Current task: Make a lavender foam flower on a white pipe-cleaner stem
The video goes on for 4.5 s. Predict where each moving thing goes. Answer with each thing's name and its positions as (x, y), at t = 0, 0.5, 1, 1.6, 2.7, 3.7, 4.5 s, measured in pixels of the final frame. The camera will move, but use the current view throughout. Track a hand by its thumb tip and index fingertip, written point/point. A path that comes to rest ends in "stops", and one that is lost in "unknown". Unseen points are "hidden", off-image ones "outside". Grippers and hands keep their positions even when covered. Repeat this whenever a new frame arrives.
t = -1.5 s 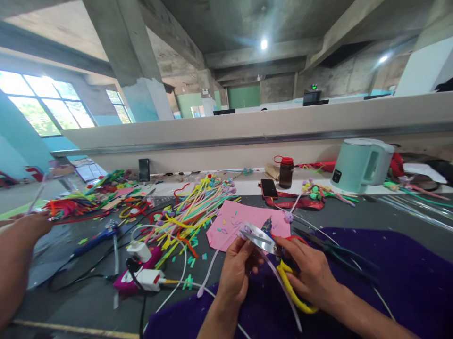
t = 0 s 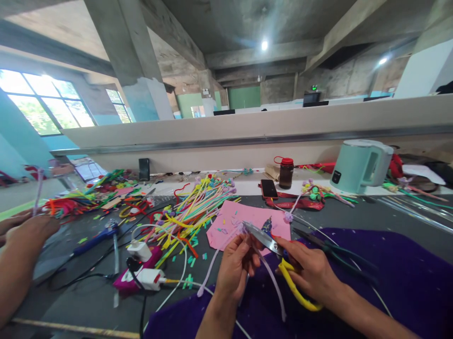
left hand: (253, 238)/(256, 243) (254, 239)/(255, 243) (255, 240)/(258, 244) (253, 239)/(257, 244) (255, 242)/(259, 248) (261, 245)/(264, 250) (258, 243)/(261, 247)

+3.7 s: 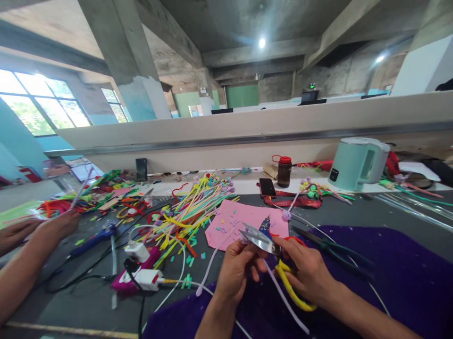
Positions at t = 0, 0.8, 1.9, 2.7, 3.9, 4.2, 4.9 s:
scissors with yellow and red handles: (277, 256) (278, 254) (277, 256) (277, 255) (286, 251) stops
left hand: (258, 243)/(262, 249) (256, 242)/(259, 245) (255, 241)/(260, 244) (255, 240)/(261, 246) (253, 242)/(257, 239) (254, 246)/(253, 243) (249, 240)/(253, 240)

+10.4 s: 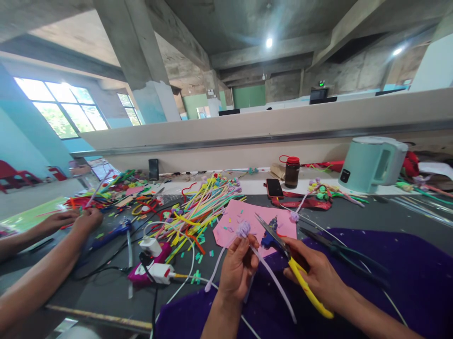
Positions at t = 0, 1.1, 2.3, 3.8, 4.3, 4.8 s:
lavender pipe-cleaner flower with stem: (246, 234) (256, 260) (261, 226) (245, 216) (261, 224) (267, 227)
scissors with yellow and red handles: (289, 257) (290, 257) (298, 245) (332, 252) (421, 267) (419, 266)
left hand: (248, 238)/(253, 241) (260, 270)/(264, 272) (266, 227)/(263, 234) (251, 222)/(247, 221) (269, 230)/(268, 230) (272, 232)/(267, 239)
right hand: (288, 270)/(282, 242) (289, 271)/(281, 243) (293, 260)/(287, 235) (328, 265)/(320, 238) (425, 275)/(417, 255) unknown

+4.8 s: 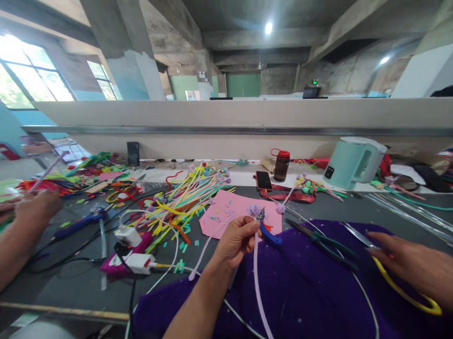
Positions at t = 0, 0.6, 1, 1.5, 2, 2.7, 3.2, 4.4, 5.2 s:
lavender pipe-cleaner flower with stem: (256, 218) (259, 219) (263, 218) (262, 219) (263, 218) (262, 218) (261, 218) (264, 217) (265, 218)
left hand: (260, 223)/(254, 229) (264, 223)/(261, 228) (266, 222)/(265, 230) (265, 223)/(260, 233) (266, 223)/(266, 229) (263, 221)/(263, 230) (262, 221)/(263, 229) stops

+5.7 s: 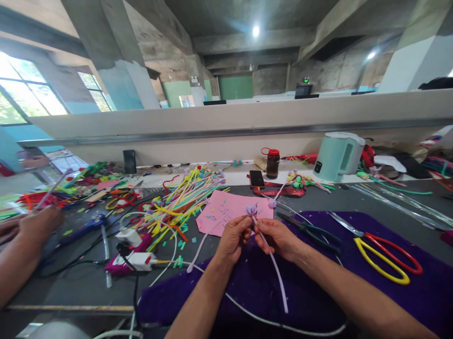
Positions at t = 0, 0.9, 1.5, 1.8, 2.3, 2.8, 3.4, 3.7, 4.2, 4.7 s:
lavender pipe-cleaner flower with stem: (253, 216) (251, 217) (210, 207) (212, 207) (224, 209) (221, 213) (203, 207) (209, 211) (217, 216) (197, 214)
small blue hot glue gun: (256, 219) (256, 219) (256, 219) (250, 220) (249, 221) (249, 215) (283, 192) (255, 216) (254, 226) (267, 198)
left hand: (252, 220)/(253, 225) (253, 220)/(251, 226) (213, 208)/(213, 210) (214, 209)/(215, 211) (225, 213)/(229, 214) (223, 217)/(225, 216) (203, 212)/(206, 212) (213, 217)/(214, 218) (220, 223)/(221, 225) (199, 222)/(201, 222)
right hand: (258, 223)/(256, 233) (256, 225)/(255, 235) (259, 277)/(262, 282) (263, 231)/(263, 236) (263, 227)/(264, 228) (261, 226)/(263, 226) (278, 206)/(273, 209) (264, 226)/(267, 221) (264, 237)/(267, 229) (271, 211)/(267, 208)

